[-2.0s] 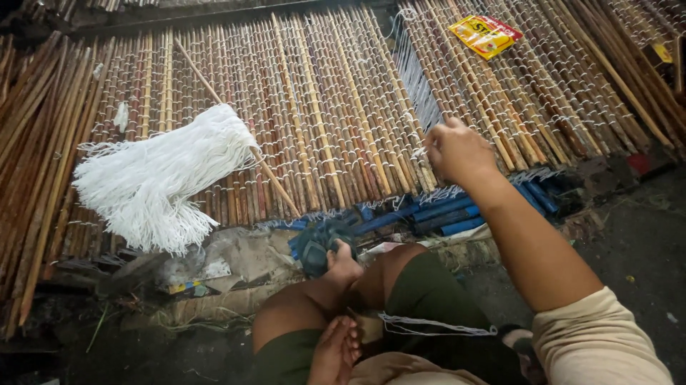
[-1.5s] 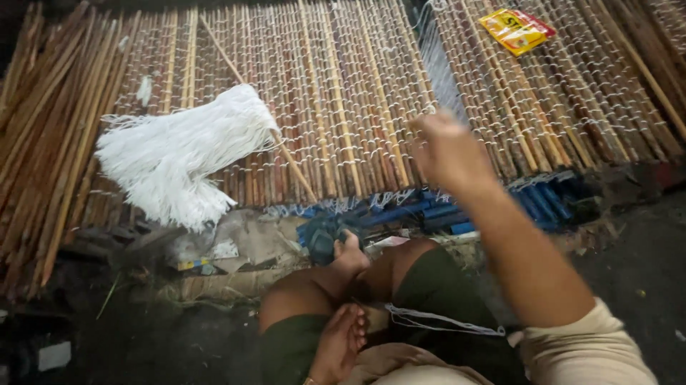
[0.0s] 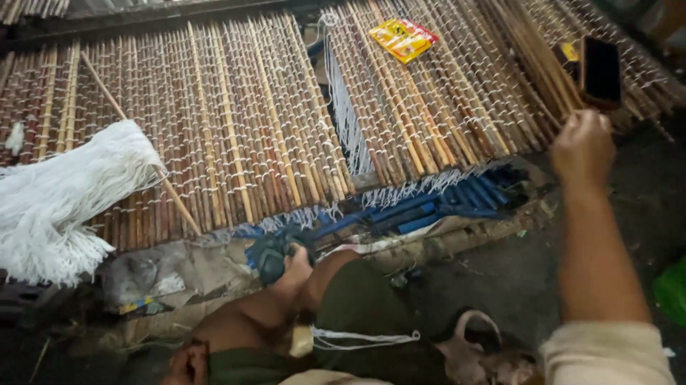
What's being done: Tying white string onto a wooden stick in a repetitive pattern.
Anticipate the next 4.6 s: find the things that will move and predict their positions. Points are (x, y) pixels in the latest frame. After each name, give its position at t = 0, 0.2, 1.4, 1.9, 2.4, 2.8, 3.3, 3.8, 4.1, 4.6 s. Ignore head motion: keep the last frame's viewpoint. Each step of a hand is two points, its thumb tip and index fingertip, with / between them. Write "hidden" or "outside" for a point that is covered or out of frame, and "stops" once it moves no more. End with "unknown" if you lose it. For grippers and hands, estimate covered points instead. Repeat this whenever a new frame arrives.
light wooden stick: (536, 91) (543, 106) (357, 154) (359, 186) (388, 250) (382, 240) (397, 265) (383, 245) (384, 247) (390, 251)
left hand: (270, 266)/(269, 281) (201, 344)/(205, 348) (201, 351)/(205, 355) (197, 352)/(195, 356) (202, 346)/(201, 350) stops
right hand: (572, 119)/(570, 119) (540, 204)/(524, 207) (384, 212)/(378, 212) (390, 248)/(388, 248) (427, 307)/(422, 302) (409, 285)/(410, 289) (451, 332)/(451, 335) (424, 299)/(421, 297) (426, 299)/(423, 301) (439, 311)/(433, 308)

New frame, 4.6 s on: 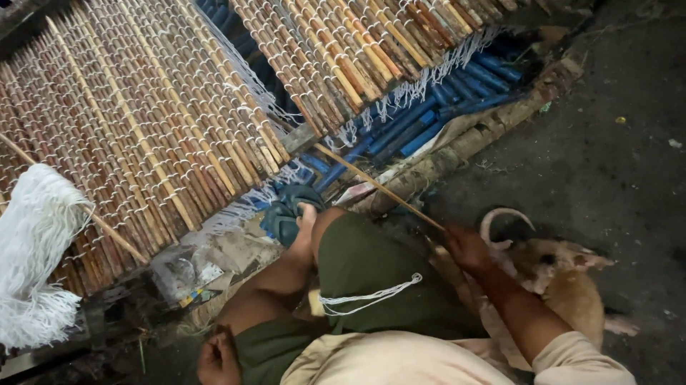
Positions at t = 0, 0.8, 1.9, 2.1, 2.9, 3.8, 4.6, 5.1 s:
light wooden stick: (381, 187) (368, 181) (579, 232) outside outside (528, 213) (289, 229) (26, 335)
large bundle of white strings: (36, 251) (36, 251) (36, 251) (36, 251) (36, 251) (36, 251) (9, 266) (233, 373)
brown wooden stick: (62, 187) (62, 187) (62, 187) (62, 187) (62, 187) (62, 187) outside outside
few looped white strings: (370, 297) (370, 297) (349, 295) (342, 301) (313, 344) (509, 178) (327, 286) (193, 347)
left hand: (222, 333)/(225, 336) (221, 335)/(221, 336) (422, 286)/(411, 276) (406, 279)/(408, 279) (303, 375)/(298, 353) (178, 303)/(183, 291) outside outside
right hand: (445, 234)/(441, 231) (407, 214)/(412, 222) (581, 242)/(564, 235) outside outside (610, 101)/(613, 118) (364, 309)/(355, 301) (277, 378)/(277, 377)

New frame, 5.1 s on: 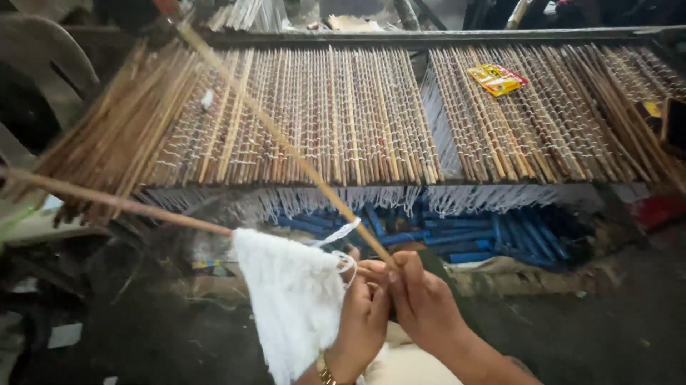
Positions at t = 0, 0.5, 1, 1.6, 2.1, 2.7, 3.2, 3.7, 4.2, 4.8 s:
light wooden stick: (295, 155) (378, 143) (410, 157) (392, 201) (346, 265) (362, 258) (348, 255) (424, 144) (444, 172) (417, 212)
large bundle of white strings: (292, 299) (359, 249) (354, 280) (345, 307) (377, 327) (381, 324) (377, 326) (366, 224) (202, 256) (178, 175)
brown wooden stick: (188, 221) (251, 224) (303, 252) (302, 277) (306, 384) (308, 365) (287, 379) (340, 148) (118, 207) (188, 139)
few looped white strings: (337, 234) (410, 218) (423, 229) (408, 252) (395, 292) (396, 288) (390, 293) (385, 288) (378, 282) hidden
small bunch of white strings: hidden hidden (279, 264) (122, 285) (229, 275) (236, 274) (281, 268) (427, 218) (397, 228) (502, 280)
left hand: (384, 280)/(391, 283) (289, 266)/(273, 230) (307, 266)/(284, 230) (91, 275)/(80, 265) (196, 239)/(193, 224) (218, 246)/(210, 229) (279, 244)/(278, 233) (355, 325)/(329, 307) (230, 243)/(224, 225) (305, 179)/(313, 173)
right hand: (392, 279)/(397, 275) (452, 251)/(450, 250) (469, 252)/(464, 251) (461, 263)/(458, 278) (447, 292)/(461, 304) (450, 289)/(450, 300) (438, 292)/(437, 302) (434, 272)/(431, 281) (436, 260)/(427, 246) (527, 288)/(518, 277)

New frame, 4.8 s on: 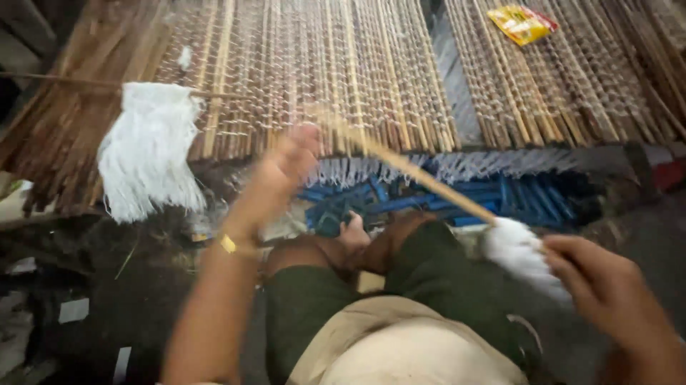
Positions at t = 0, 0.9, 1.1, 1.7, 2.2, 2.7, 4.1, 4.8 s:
light wooden stick: (429, 180) (300, 243) (309, 254) (309, 230) (305, 235) (291, 234) (298, 230) (312, 234)
small bunch of white strings: (522, 255) (411, 259) (413, 269) (408, 275) (405, 278) (407, 277) (414, 266) (400, 264)
left hand: (302, 148)/(310, 139) (405, 255)/(406, 249) (406, 259)/(412, 255) (352, 251)/(360, 248) (357, 252)/(362, 242) (390, 259)/(380, 271) (404, 268)/(404, 260) (341, 244)/(343, 249)
right hand: (551, 264)/(540, 251) (438, 241)/(424, 231) (435, 247)/(431, 232) (421, 251)/(437, 248) (416, 249)/(440, 254) (413, 250)/(433, 255) (425, 240)/(427, 246) (427, 246)/(415, 237)

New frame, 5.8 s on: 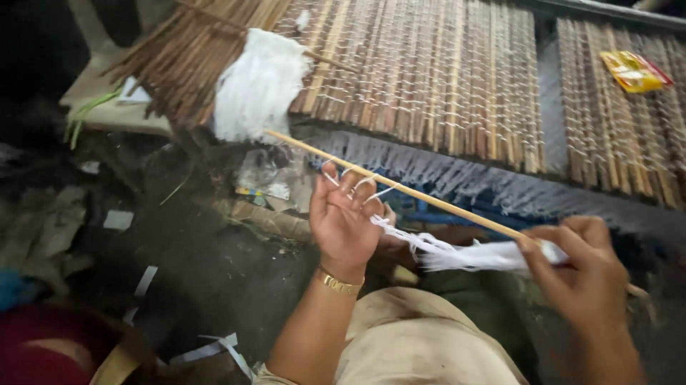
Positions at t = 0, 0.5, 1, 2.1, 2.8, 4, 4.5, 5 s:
light wooden stick: (423, 198) (455, 181) (473, 150) (338, 177) (335, 176) (343, 162) (340, 155) (349, 178)
small bunch of white strings: (482, 256) (519, 249) (554, 261) (497, 262) (487, 265) (471, 258) (487, 267) (478, 259)
left hand: (321, 179)/(328, 170) (320, 175)/(335, 194) (411, 208)/(418, 218) (483, 256)/(488, 250) (474, 257)/(475, 254) (426, 216)/(436, 228) (482, 252)/(487, 252) (428, 227)/(427, 225)
right hand: (525, 245)/(528, 234) (573, 230)/(578, 220) (628, 225)/(629, 215) (513, 249)/(509, 251) (501, 249)/(504, 250) (516, 241)/(508, 240) (514, 244)/(508, 249) (514, 253)/(517, 247)

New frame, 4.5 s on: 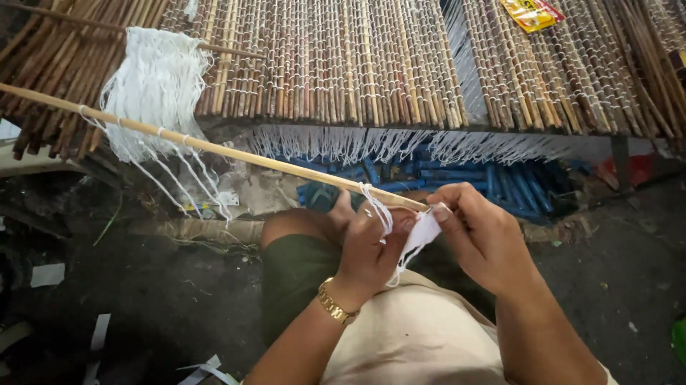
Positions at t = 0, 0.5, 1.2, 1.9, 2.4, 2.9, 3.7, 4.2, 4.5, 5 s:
light wooden stick: (247, 157) (267, 178) (238, 169) (317, 158) (366, 142) (401, 130) (375, 148) (306, 169) (259, 172) (250, 178)
small bunch of white strings: (420, 235) (412, 229) (410, 233) (427, 217) (465, 219) (492, 221) (485, 231) (451, 228) (431, 225) (420, 239)
left hand: (414, 222)/(418, 220) (360, 209)/(360, 206) (341, 200)/(354, 221) (264, 182)/(268, 177) (278, 207)/(293, 210) (279, 148)/(274, 111) (333, 175)/(332, 142) (430, 220)/(440, 220) (405, 206)/(415, 206) (401, 217)/(411, 216)
right hand: (439, 208)/(436, 214) (443, 215)/(444, 209) (429, 211)/(431, 210) (469, 197)/(474, 188) unknown

